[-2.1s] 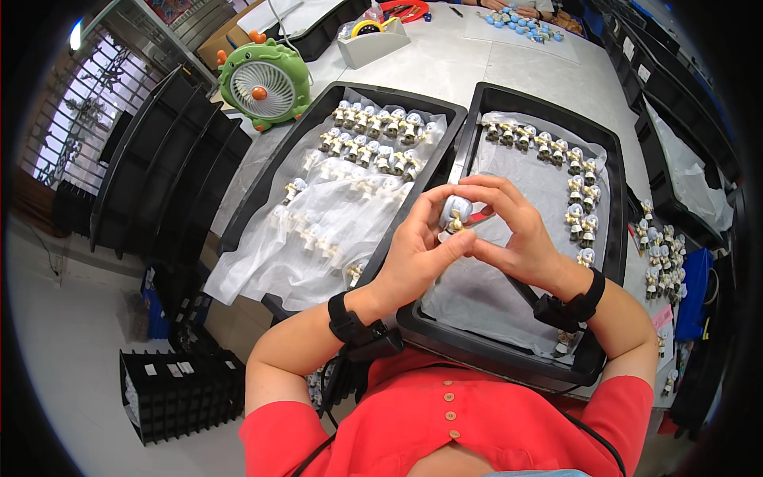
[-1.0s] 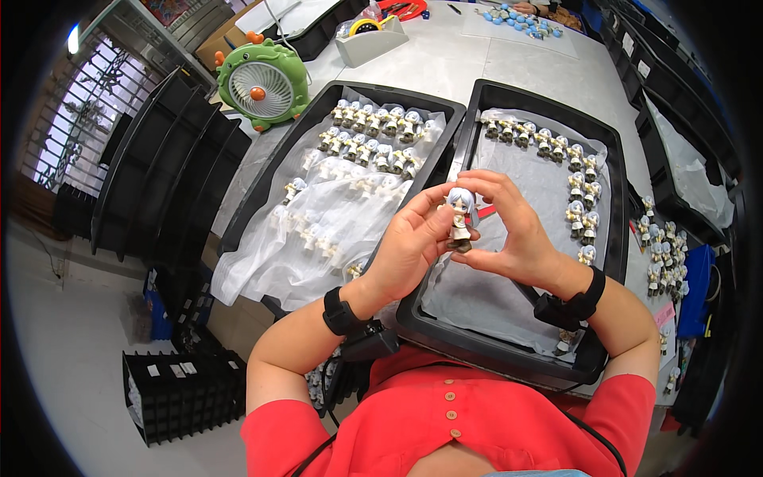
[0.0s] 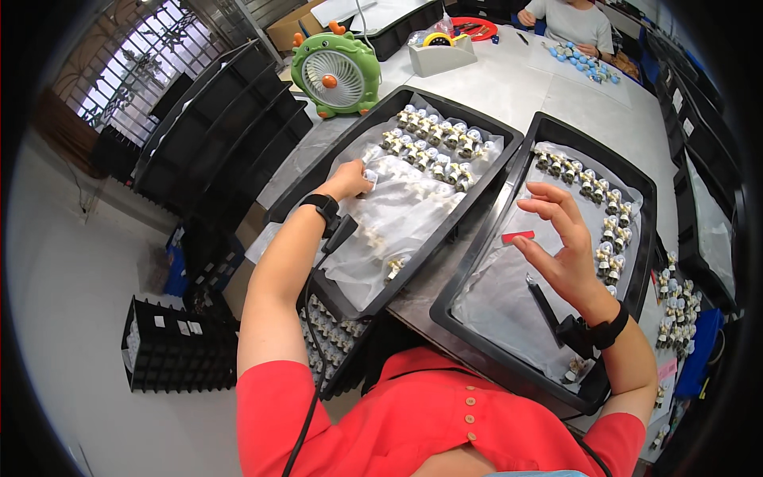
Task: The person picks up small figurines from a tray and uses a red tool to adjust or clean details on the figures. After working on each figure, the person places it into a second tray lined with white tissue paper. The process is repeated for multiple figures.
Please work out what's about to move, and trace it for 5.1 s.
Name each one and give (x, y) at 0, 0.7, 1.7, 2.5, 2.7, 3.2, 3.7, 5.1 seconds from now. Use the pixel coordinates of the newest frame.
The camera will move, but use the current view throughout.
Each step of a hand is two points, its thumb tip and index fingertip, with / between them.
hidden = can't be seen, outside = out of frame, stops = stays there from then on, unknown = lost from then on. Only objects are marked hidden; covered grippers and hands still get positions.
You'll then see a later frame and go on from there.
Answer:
white-haired figurine: (603, 259) (603, 259) (601, 262) (499, 220) (500, 220) (503, 222) stops
left hand: (371, 186)/(362, 173) (364, 186)/(370, 172) (519, 311)/(540, 286) (506, 237)/(508, 195) (504, 240)/(504, 195) (504, 224)/(511, 196) (494, 210)/(510, 197) (501, 227)/(509, 211)
right hand: (520, 241)/(523, 206) (533, 219)/(533, 199) (597, 262)/(595, 248) (499, 257)/(507, 189) (498, 261)/(509, 189) (499, 259)/(515, 184) (498, 260)/(513, 186) (500, 259)/(507, 195)

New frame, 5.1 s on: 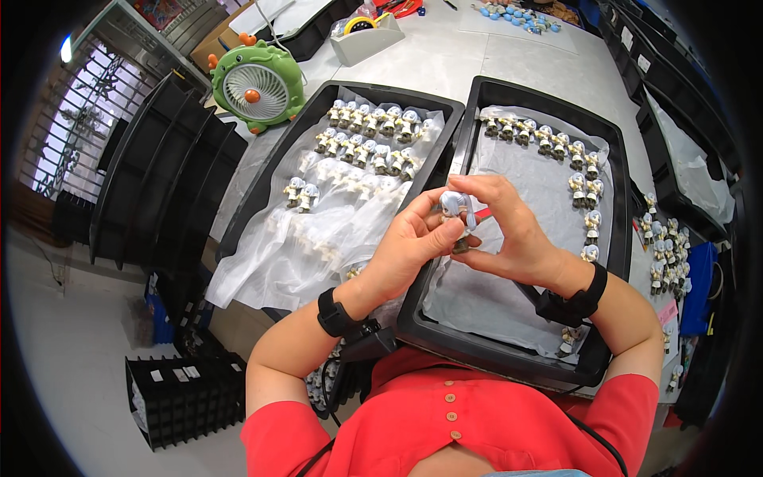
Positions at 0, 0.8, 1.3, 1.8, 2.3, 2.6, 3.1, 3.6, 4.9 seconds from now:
left hand: (455, 216)/(462, 193) (472, 247)/(469, 197) (472, 244)/(468, 198) (471, 242)/(467, 201) (469, 240)/(468, 202) (470, 239)/(467, 202) (470, 238)/(467, 203) (470, 238)/(468, 196) (470, 247)/(461, 186)

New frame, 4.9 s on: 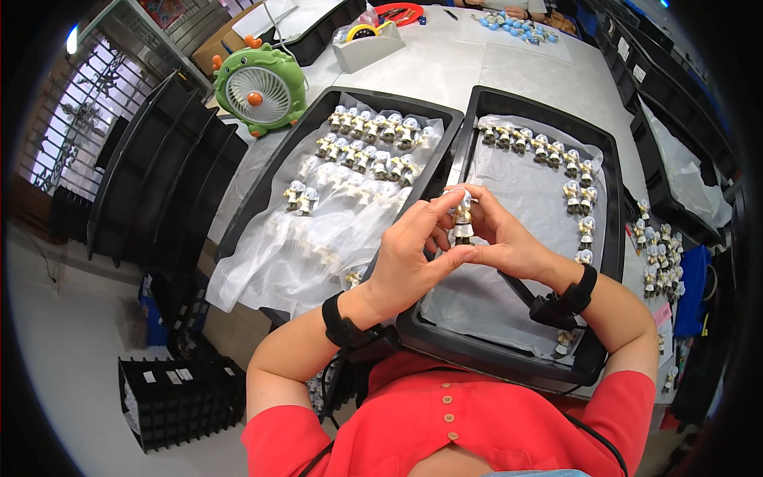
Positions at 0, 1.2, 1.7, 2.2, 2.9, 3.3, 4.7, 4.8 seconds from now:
white-haired figurine: (463, 218) (460, 218) (459, 218) (456, 216) (461, 242) (451, 227) (294, 184) (306, 189)
left hand: (467, 250)/(460, 191) (444, 214)/(452, 194) (452, 224)/(452, 193) (447, 217)/(448, 189) (473, 257)/(473, 223) (444, 212)/(471, 203) (310, 184)/(303, 182) (320, 193)/(307, 188)
right hand: (457, 256)/(451, 188) (456, 257)/(452, 193) (455, 256)/(454, 190) (455, 251)/(457, 187) (451, 261)/(445, 207) (452, 263)/(452, 188) (466, 231)/(460, 195) (468, 227)/(460, 196)

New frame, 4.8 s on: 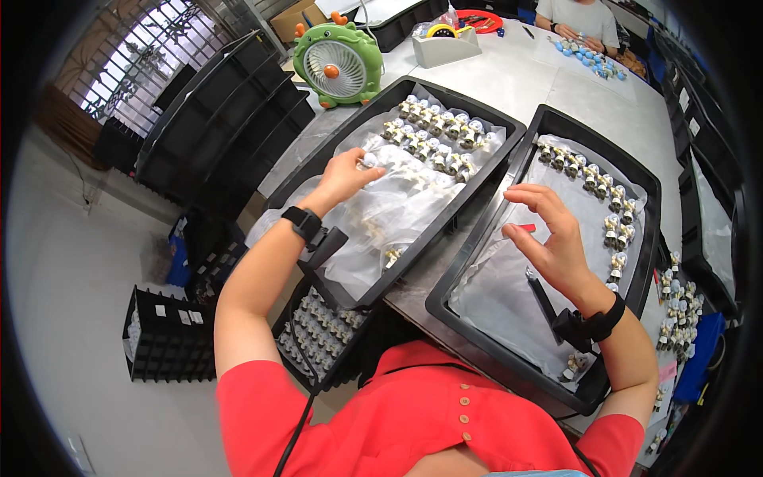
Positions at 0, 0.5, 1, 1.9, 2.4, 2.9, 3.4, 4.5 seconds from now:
white-haired figurine: (367, 163) (387, 187) (373, 187) (381, 188) stops
white-haired figurine: (610, 230) (610, 230) (610, 230) (608, 226) (526, 251) (490, 258) (500, 249) (492, 267)
left hand: (380, 171)/(368, 164) (387, 197)/(376, 185) (376, 191)/(370, 176) (448, 323)/(470, 299) (504, 280)/(508, 235) (494, 277)/(487, 217) (502, 269)/(497, 213) (491, 257)/(503, 228)
right hand: (512, 230)/(512, 198) (515, 226)/(514, 206) (508, 224)/(506, 210) (600, 233)/(604, 212) (529, 256)/(526, 212) (510, 255)/(500, 233) (506, 280)/(505, 224) (495, 296)/(493, 240)

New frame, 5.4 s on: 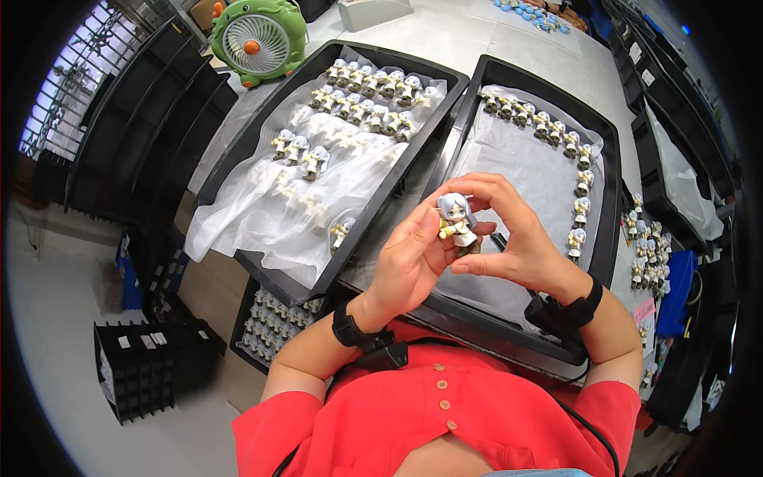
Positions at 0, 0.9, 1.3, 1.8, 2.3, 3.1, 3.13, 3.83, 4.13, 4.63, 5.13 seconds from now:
white-haired figurine: (459, 223) (456, 228) (456, 220) (457, 225) (452, 229) (333, 160) (334, 162) (332, 165) stops
white-haired figurine: (576, 242) (576, 242) (576, 242) (576, 242) (576, 242) (576, 242) (576, 242) (576, 242) (575, 240) (571, 225) (541, 209)
left hand: (428, 200)/(466, 183) (433, 205)/(459, 184) (449, 211)/(457, 182) (440, 207)/(460, 182) (459, 223)/(460, 184) (337, 168)/(328, 148) (338, 171)/(329, 151) (326, 170)/(315, 146) (387, 200)/(392, 169) (464, 320)/(477, 297) (487, 247)/(489, 209)
right hand: (456, 269)/(456, 190) (461, 273)/(455, 191) (463, 261)/(461, 187) (460, 268)/(454, 191) (460, 268)/(453, 196) (475, 227)/(471, 197) (475, 227)/(471, 198) (536, 219)/(533, 190) (575, 259)/(576, 228) (566, 242)/(570, 219) (542, 218)/(536, 183)

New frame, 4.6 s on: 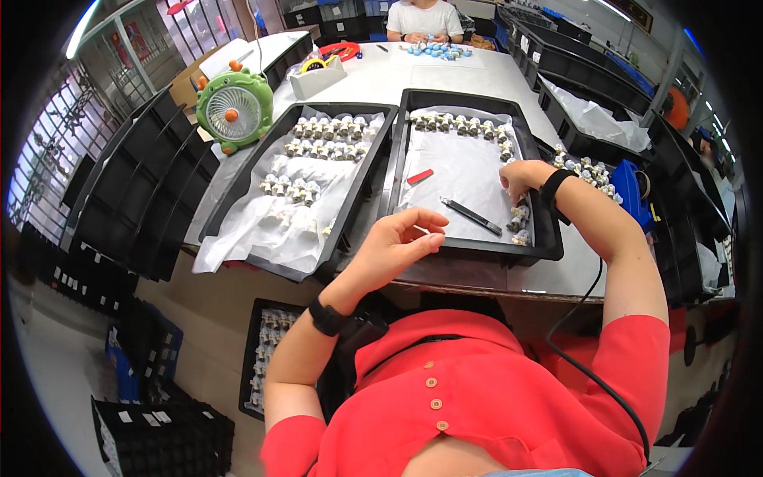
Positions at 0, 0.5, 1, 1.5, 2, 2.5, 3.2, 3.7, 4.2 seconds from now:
white-haired figurine: (513, 191) (474, 171) (425, 168) (425, 170) (422, 172) (425, 172) (417, 178) stops
left hand: (440, 238)/(444, 225) (437, 191)/(433, 175) (420, 176)/(410, 161) (426, 184)/(411, 169) (424, 186)/(411, 169) (422, 184)/(409, 164) (427, 186)/(413, 165) (410, 178)/(411, 165) (407, 179)/(410, 165)
right hand: (514, 205)/(511, 189) (477, 177)/(464, 157) (438, 177)/(418, 149) (433, 202)/(415, 149) (428, 205)/(414, 156) stops

